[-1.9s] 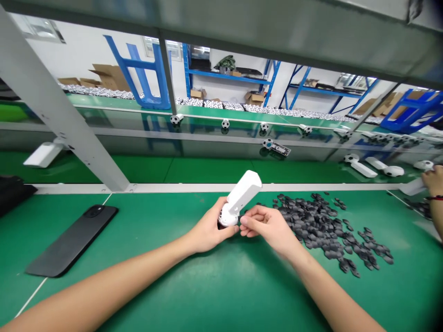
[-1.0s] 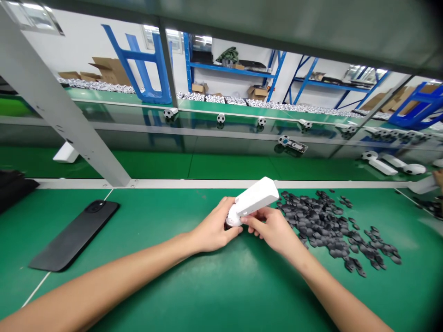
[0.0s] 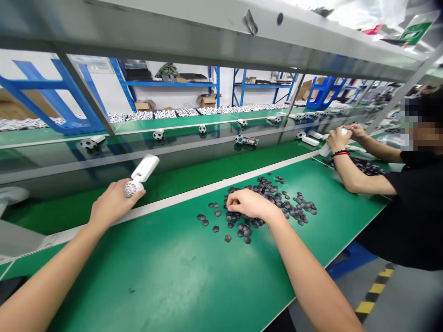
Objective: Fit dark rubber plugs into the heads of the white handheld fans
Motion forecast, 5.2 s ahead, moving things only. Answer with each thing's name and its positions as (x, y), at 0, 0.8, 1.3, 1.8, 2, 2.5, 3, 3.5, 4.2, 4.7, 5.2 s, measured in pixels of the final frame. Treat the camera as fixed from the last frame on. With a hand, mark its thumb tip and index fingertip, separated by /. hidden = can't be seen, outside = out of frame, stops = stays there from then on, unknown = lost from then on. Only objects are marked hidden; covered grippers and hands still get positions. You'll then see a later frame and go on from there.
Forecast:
white handheld fan: (141, 175) (275, 154) stops
left hand: (147, 192)/(139, 186) (217, 215)/(218, 214) (215, 211)/(210, 212) (187, 231)/(183, 237) (199, 225)/(201, 226) (230, 220)/(231, 213) (227, 222)/(230, 217) (228, 223)/(229, 218) (227, 209)/(225, 205) (218, 202)/(218, 205) (179, 265)/(178, 273)
right hand: (232, 210)/(231, 212) (224, 214)/(224, 216) (220, 217)/(219, 214) (218, 218)/(216, 218) (227, 210)/(228, 212) (233, 212)/(232, 213) (233, 211)/(230, 212) (232, 213)/(230, 213) (231, 207)/(228, 205) (226, 195)/(227, 197) (221, 202)/(222, 204)

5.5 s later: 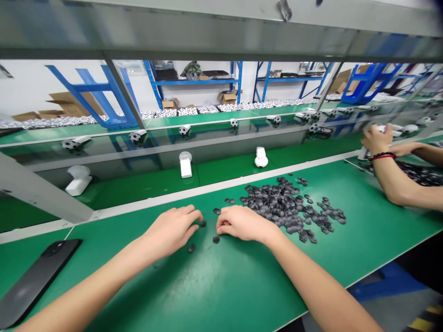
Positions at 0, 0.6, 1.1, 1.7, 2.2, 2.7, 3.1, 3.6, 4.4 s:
left hand: (196, 225)/(201, 225) (239, 221)/(238, 216) (225, 241)/(222, 243) (250, 223)/(245, 218) (245, 219)/(243, 218) (245, 218)/(252, 217) (249, 217)/(256, 218) (254, 221)/(257, 222) (253, 222)/(249, 224)
right hand: (220, 231)/(220, 234) (243, 214)/(241, 214) (237, 238)/(236, 237) (251, 214)/(250, 212) (252, 216)/(250, 214) (250, 201)/(250, 203) (257, 211)/(257, 214) (257, 208)/(255, 212) (251, 236)/(251, 242)

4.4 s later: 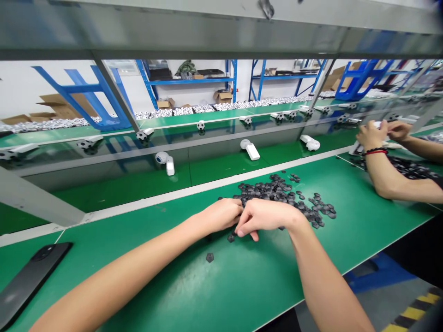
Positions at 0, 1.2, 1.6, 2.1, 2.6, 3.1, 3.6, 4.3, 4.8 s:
dark pentagonal rubber plug: (231, 238) (207, 242) (201, 248) stops
left hand: (245, 219)/(241, 221) (184, 231)/(193, 227) (184, 251)/(196, 232) (190, 261)/(199, 249) (183, 255)/(200, 237) (178, 242)/(188, 226) (182, 228)/(186, 220) (184, 235)/(191, 224) (183, 235)/(191, 223)
right hand: (242, 233)/(242, 239) (211, 245)/(217, 244) (214, 227)/(217, 231) (205, 236)/(209, 237) (204, 230)/(204, 231) (205, 235)/(205, 234) (205, 231)/(205, 232) (246, 175)/(242, 177) (206, 218)/(201, 206)

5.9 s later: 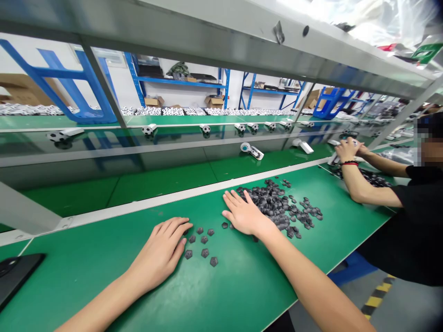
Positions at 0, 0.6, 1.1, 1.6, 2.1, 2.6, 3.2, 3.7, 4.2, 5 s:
pile of dark rubber plugs: (274, 206) (276, 206) (273, 205) (264, 206) (262, 207) stops
right hand: (223, 211)/(222, 196) (223, 205)/(221, 190) (226, 219)/(226, 200) (317, 199)/(308, 193) (290, 214)/(289, 197) (288, 216)/(288, 197) (277, 204)/(275, 191) (271, 193)/(266, 184) (274, 192)/(274, 195) (228, 187)/(228, 197)

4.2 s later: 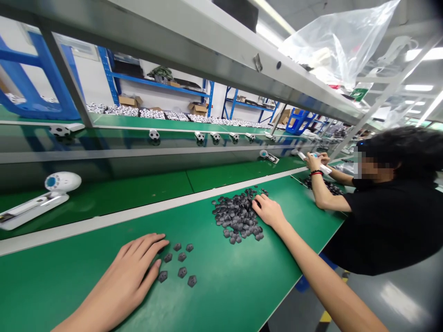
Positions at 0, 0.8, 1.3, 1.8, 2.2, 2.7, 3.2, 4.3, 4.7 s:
left hand: (160, 264)/(169, 244) (156, 262)/(169, 244) (152, 259)/(164, 238) (155, 260)/(166, 238) (157, 259)/(172, 247) (170, 245)/(171, 246) (156, 231)/(169, 223) (160, 229)/(166, 226) (159, 236)/(163, 229)
right hand: (254, 202)/(254, 204) (210, 198)/(209, 208) (179, 212)/(182, 221) (195, 202)/(188, 200) (190, 214)/(182, 214) (174, 243)/(173, 242) (181, 240)/(180, 236) (183, 233)/(176, 236) (167, 240)/(164, 241)

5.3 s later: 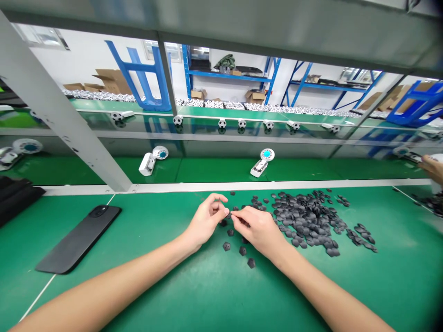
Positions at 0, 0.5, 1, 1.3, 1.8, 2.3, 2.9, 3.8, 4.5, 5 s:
left hand: (231, 209)/(227, 203) (230, 207)/(227, 203) (230, 211)/(230, 208) (216, 202)/(220, 201) (228, 213)/(235, 211) (249, 208)/(250, 209) (240, 202)/(249, 205) (257, 214)/(255, 211) (236, 197)/(237, 196) (256, 210)/(256, 208)
right hand: (236, 218)/(231, 218) (244, 214)/(247, 222) (236, 217)/(233, 221) (245, 231)/(243, 234) (257, 252)/(258, 256) (262, 210)/(259, 212) (257, 214)/(254, 216) (266, 191)/(264, 194) (262, 194)/(260, 198) (268, 205)/(271, 208)

